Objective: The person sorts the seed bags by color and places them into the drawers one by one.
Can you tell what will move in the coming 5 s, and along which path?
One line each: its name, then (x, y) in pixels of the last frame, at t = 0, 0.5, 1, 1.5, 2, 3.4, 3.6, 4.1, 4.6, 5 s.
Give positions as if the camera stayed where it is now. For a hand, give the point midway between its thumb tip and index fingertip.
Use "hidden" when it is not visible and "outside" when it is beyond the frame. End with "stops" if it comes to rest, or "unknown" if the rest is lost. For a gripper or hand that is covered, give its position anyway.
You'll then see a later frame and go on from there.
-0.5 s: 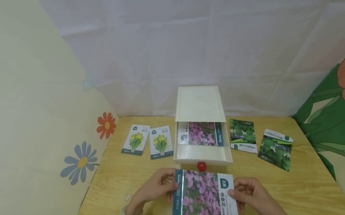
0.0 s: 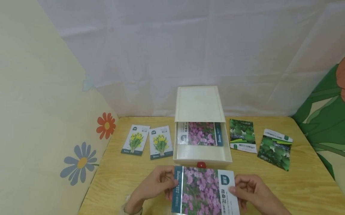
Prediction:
pink flower seed packet: (205, 192) (204, 182) (204, 170) (204, 159) (205, 149) (202, 137) (202, 139) stops
left hand: (179, 187) (176, 178) (177, 169) (178, 165) (180, 156) (179, 143) (179, 141) (178, 141) (177, 139) (177, 132)
right hand: (235, 193) (235, 182) (234, 172) (234, 162) (234, 154) (229, 145) (228, 144) (229, 143) (233, 145) (229, 154)

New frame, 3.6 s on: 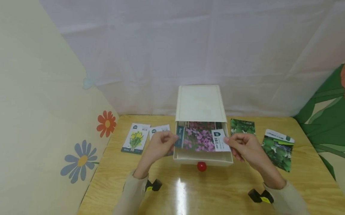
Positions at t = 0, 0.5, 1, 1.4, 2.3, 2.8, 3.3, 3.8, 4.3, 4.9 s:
white drawer with red knob: (202, 153) (202, 153) (202, 153) (202, 153) (202, 153) (202, 145) (202, 145) (202, 143) (203, 142) (202, 139)
left hand: (179, 141) (179, 140) (177, 139) (178, 132) (179, 113) stops
right hand: (229, 144) (230, 143) (234, 146) (230, 154) (206, 171) (201, 173) (201, 172) (202, 169) (202, 165) (200, 160)

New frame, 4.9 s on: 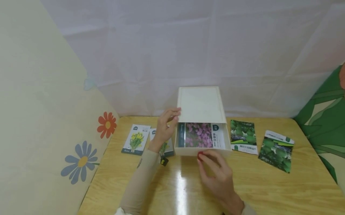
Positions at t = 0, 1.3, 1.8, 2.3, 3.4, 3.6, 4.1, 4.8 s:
white drawer with red knob: (202, 139) (202, 134) (202, 132) (202, 131) (201, 129) stops
right hand: (200, 160) (200, 147) (199, 144) (199, 139) (199, 136) (199, 135) stops

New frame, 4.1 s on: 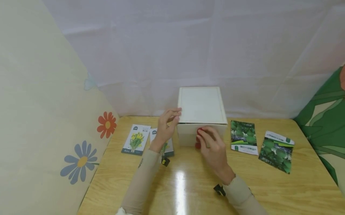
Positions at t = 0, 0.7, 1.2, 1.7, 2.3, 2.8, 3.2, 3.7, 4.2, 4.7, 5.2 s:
right hand: (200, 134) (200, 133) (200, 132) (200, 132) (202, 136) (199, 140) (199, 140) (199, 142) (199, 143) (199, 146) (199, 151)

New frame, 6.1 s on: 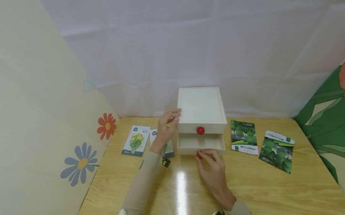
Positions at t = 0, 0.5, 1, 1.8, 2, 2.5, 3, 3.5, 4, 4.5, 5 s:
white drawer with red knob: (201, 143) (201, 145) (201, 147) (202, 150) (202, 151) (202, 153) stops
left hand: (181, 117) (181, 117) (180, 117) (180, 117) (180, 117) (181, 116) (180, 117) (180, 117) (177, 118) (164, 122) (158, 126)
right hand: (199, 158) (200, 162) (200, 167) (201, 174) (201, 175) (202, 180) (202, 182) (200, 186) (179, 199) (164, 189) (162, 178)

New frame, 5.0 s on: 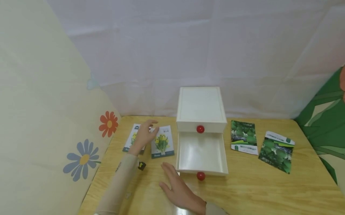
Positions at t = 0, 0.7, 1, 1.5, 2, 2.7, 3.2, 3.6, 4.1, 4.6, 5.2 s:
yellow flower seed packet: (162, 142) (161, 143) (161, 144) (161, 143) (159, 142) (158, 143) (154, 142) (152, 140) (150, 140) (147, 140) (146, 142)
left hand: (159, 125) (156, 130) (155, 134) (154, 136) (152, 136) (150, 134) (146, 130) (144, 128) (141, 126) (137, 127) (135, 127)
right hand: (161, 175) (165, 158) (167, 156) (168, 154) (169, 151) (170, 149) (167, 149) (164, 148) (163, 147) (158, 147) (158, 149)

